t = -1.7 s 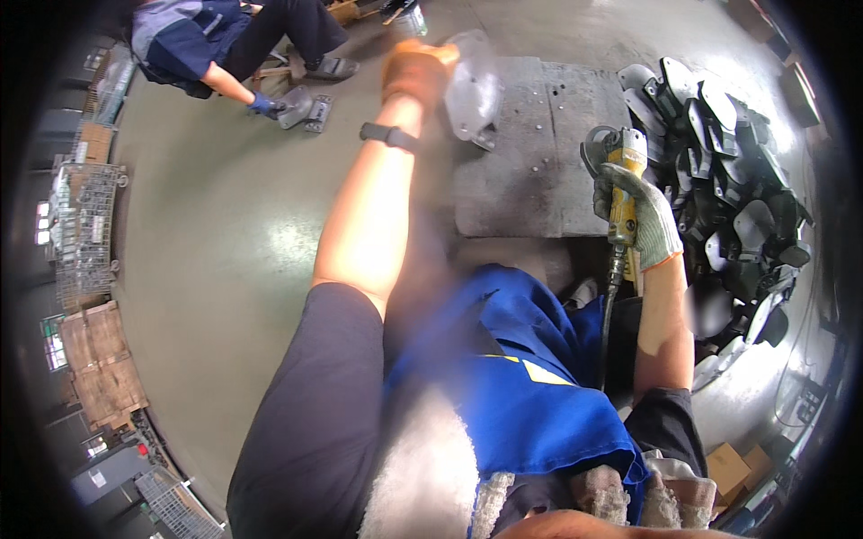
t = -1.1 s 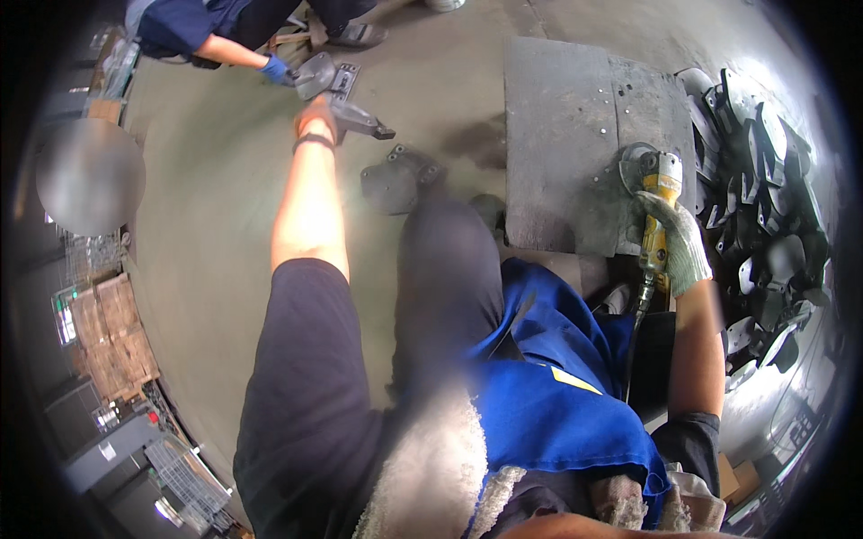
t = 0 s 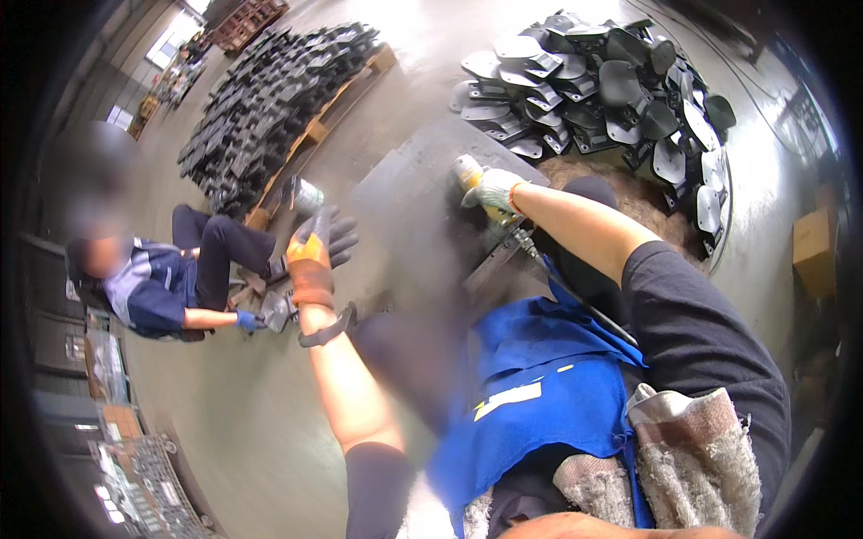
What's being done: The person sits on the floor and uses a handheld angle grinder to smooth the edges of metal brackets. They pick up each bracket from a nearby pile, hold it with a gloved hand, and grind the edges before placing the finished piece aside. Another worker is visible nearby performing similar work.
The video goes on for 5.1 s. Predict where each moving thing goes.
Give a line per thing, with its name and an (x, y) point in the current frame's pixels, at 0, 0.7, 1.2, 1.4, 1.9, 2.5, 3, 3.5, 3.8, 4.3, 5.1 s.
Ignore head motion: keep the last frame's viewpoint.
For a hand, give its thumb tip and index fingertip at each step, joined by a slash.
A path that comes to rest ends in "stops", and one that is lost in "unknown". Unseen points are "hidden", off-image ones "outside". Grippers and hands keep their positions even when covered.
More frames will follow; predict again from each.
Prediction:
yellow angle grinder: (485, 191) (503, 138) (529, 120) (534, 112) (620, 89) (649, 97) (639, 98) (588, 82) (556, 104) (521, 154) (467, 186)
gray metal bracket: (523, 54) (523, 54) (523, 54) (523, 54) (523, 54) (515, 61) (536, 54) (449, 135) (418, 202) stops
left hand: (320, 209)/(334, 210) (361, 186)/(361, 190) (379, 164)/(375, 177) (385, 158)/(378, 164) (421, 85)/(403, 85) (483, 56)/(473, 68) (520, 45)/(506, 57) (419, 142)/(415, 139) (385, 206)/(387, 205) (361, 212)/(356, 209) (352, 177)/(366, 200)
right hand: (463, 201)/(480, 196) (494, 144)/(501, 158) (524, 116)/(515, 124) (531, 109)/(520, 118) (621, 91)/(607, 94) (642, 102)/(631, 105) (634, 104)/(625, 109) (590, 86)/(577, 91) (555, 99)/(541, 109) (510, 154)/(502, 166) (453, 192)/(466, 205)

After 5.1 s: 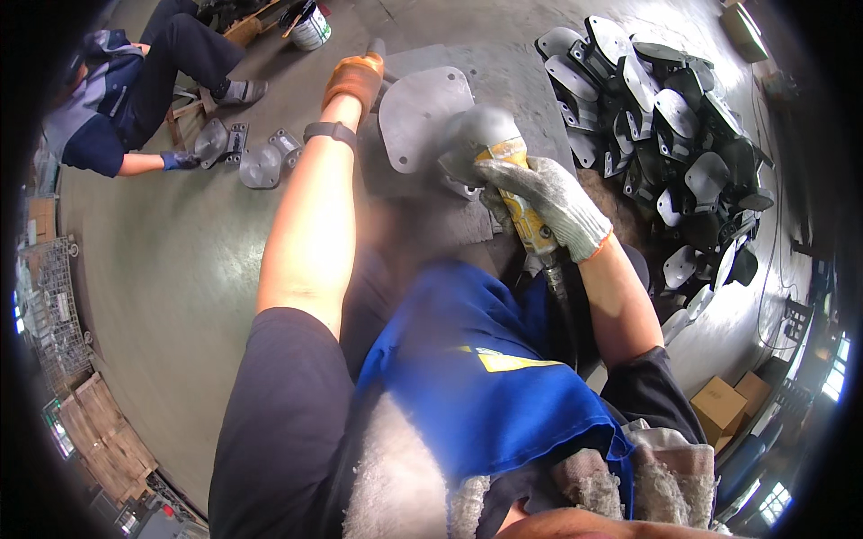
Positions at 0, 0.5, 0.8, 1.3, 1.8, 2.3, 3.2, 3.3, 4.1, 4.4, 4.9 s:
yellow angle grinder: (508, 172) (486, 161) (478, 153) (485, 156) (489, 153) (498, 163) (478, 152) (478, 154) (496, 175) (493, 174) (495, 166)
left hand: (371, 44)/(370, 75) (379, 59)/(358, 71) (371, 57)/(358, 73) (383, 48)/(365, 67) (377, 71)/(366, 67) (388, 51)/(366, 68) (384, 56)/(365, 66) (386, 59)/(366, 65) (385, 52)/(367, 69) stops
right hand: (489, 170)/(489, 186) (464, 155)/(468, 173) (457, 153)/(459, 171) (462, 155)/(470, 176) (465, 147)/(475, 175) (477, 152)/(485, 178) (459, 148)/(470, 179) (456, 150)/(469, 181) (478, 165)/(478, 185) (476, 168)/(479, 187) (477, 160)/(482, 180)

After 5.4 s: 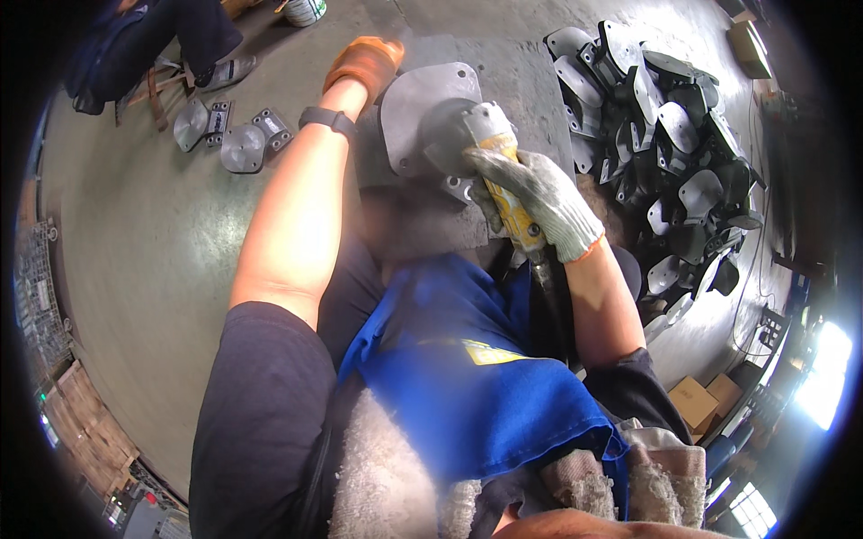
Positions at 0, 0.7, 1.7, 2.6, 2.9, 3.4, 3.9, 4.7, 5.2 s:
yellow angle grinder: (499, 164) (528, 205) (527, 214) (526, 218) (498, 200) (509, 202) (518, 185) (529, 210) (509, 222)
gray metal bracket: (431, 120) (439, 120) (441, 121) (438, 123) (438, 123) (437, 121) (432, 120) (433, 125) (413, 140)
left hand: (392, 36)/(369, 54) (384, 47)/(369, 53) (381, 65)/(375, 58) (315, 48)/(314, 51) (340, 50)/(337, 52) (378, 42)/(368, 43) (385, 51)/(373, 46) (359, 46)/(357, 45) (334, 65)/(333, 64)
right hand: (480, 159)/(479, 181) (513, 211)/(510, 217) (503, 243)/(512, 234) (503, 248)/(513, 241) (474, 230)/(490, 224) (481, 224)/(495, 226) (493, 204)/(499, 207) (504, 229)/(508, 230) (486, 249)/(501, 238)

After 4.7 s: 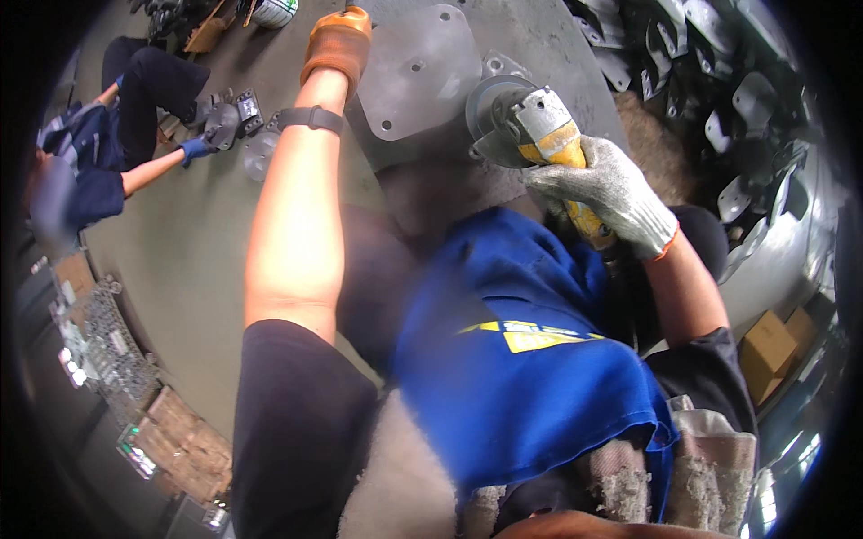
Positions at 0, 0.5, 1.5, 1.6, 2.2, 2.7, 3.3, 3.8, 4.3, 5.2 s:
yellow angle grinder: (556, 148) (535, 167) (532, 175) (531, 174) (521, 150) (524, 154) (553, 193) (503, 200) (502, 167) (563, 226)
gray metal bracket: (427, 78) (410, 100) (417, 100) (416, 100) (421, 95) (410, 96) (412, 95) (417, 109) (412, 114) (417, 101)
left hand: (331, 26)/(330, 25) (313, 53)/(312, 52) (327, 60)/(328, 53) (327, 60)/(328, 53) (319, 55)/(324, 49) (322, 57)/(326, 54) (362, 51)/(347, 45) (346, 64)/(338, 74) (355, 62)/(345, 76) (325, 64)/(323, 68)
right hand: (527, 178)/(539, 175) (511, 207)/(533, 187) (504, 213)/(528, 200) (502, 212)/(526, 198) (495, 190)/(521, 182) (497, 187)/(513, 181) (521, 225)/(533, 216) (478, 196)/(484, 205) (475, 178)/(486, 201) (533, 247)/(538, 241)

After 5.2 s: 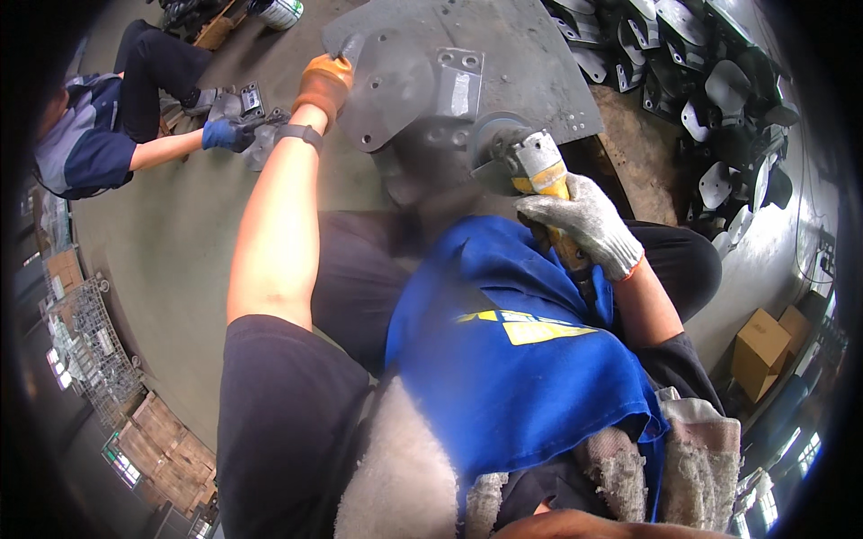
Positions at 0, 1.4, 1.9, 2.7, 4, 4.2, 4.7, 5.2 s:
yellow angle grinder: (545, 186) (521, 124) (533, 129) (539, 146) (540, 180) (515, 173) (514, 158) (576, 180)
gray metal bracket: (407, 93) (396, 99) (395, 99) stops
left hand: (323, 64)/(320, 68) (316, 65)/(315, 71) (318, 63)/(317, 69) (310, 65)/(309, 70) (314, 56)/(314, 58) (313, 57)/(313, 59) (316, 57)/(315, 59) (323, 51)/(322, 50)
right hand: (518, 204)/(523, 205) (504, 124)/(509, 146) (511, 126)/(511, 147) (514, 150)/(513, 161) (517, 188)/(524, 197) (493, 185)/(511, 197) (493, 168)/(512, 181) (564, 187)/(555, 182)

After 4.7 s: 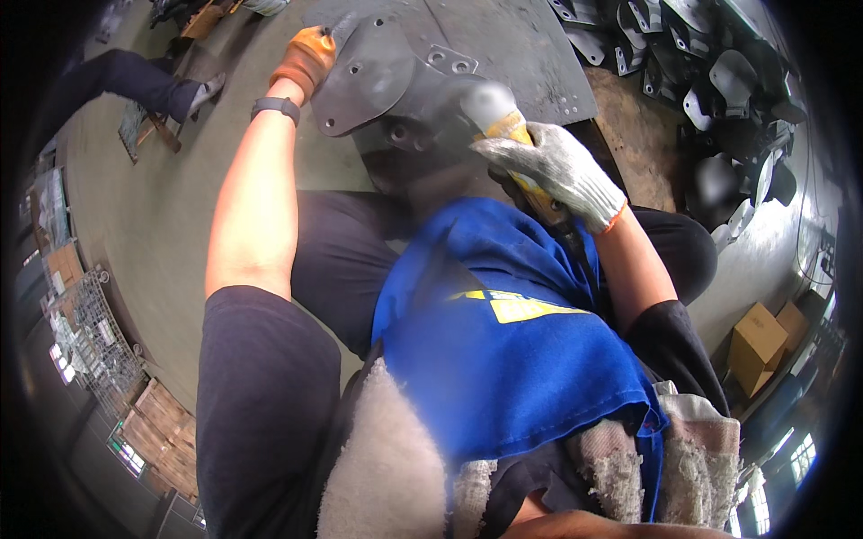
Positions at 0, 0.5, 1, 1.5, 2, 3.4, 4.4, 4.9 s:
yellow angle grinder: (508, 141) (572, 166) (564, 132) (537, 130) (549, 137) (712, 79) (749, 122) (621, 153)
gray metal bracket: (383, 81) (388, 77) (395, 70) (239, 111) (289, 183) hidden hidden hidden
gray metal bracket: hidden hidden hidden outside outside outside outside (427, 80)
left hand: (314, 37)/(314, 39) (321, 31)/(321, 30) (321, 41)/(318, 39) (224, 87)/(222, 101) (273, 173)/(287, 174) outside outside (374, 77)/(380, 86)
right hand: (485, 151)/(506, 164) (559, 173)/(551, 167) (549, 131)/(543, 127) (533, 131)/(530, 134) (520, 148)/(531, 159) (703, 80)/(687, 71) (742, 135)/(728, 96) (612, 150)/(580, 140)

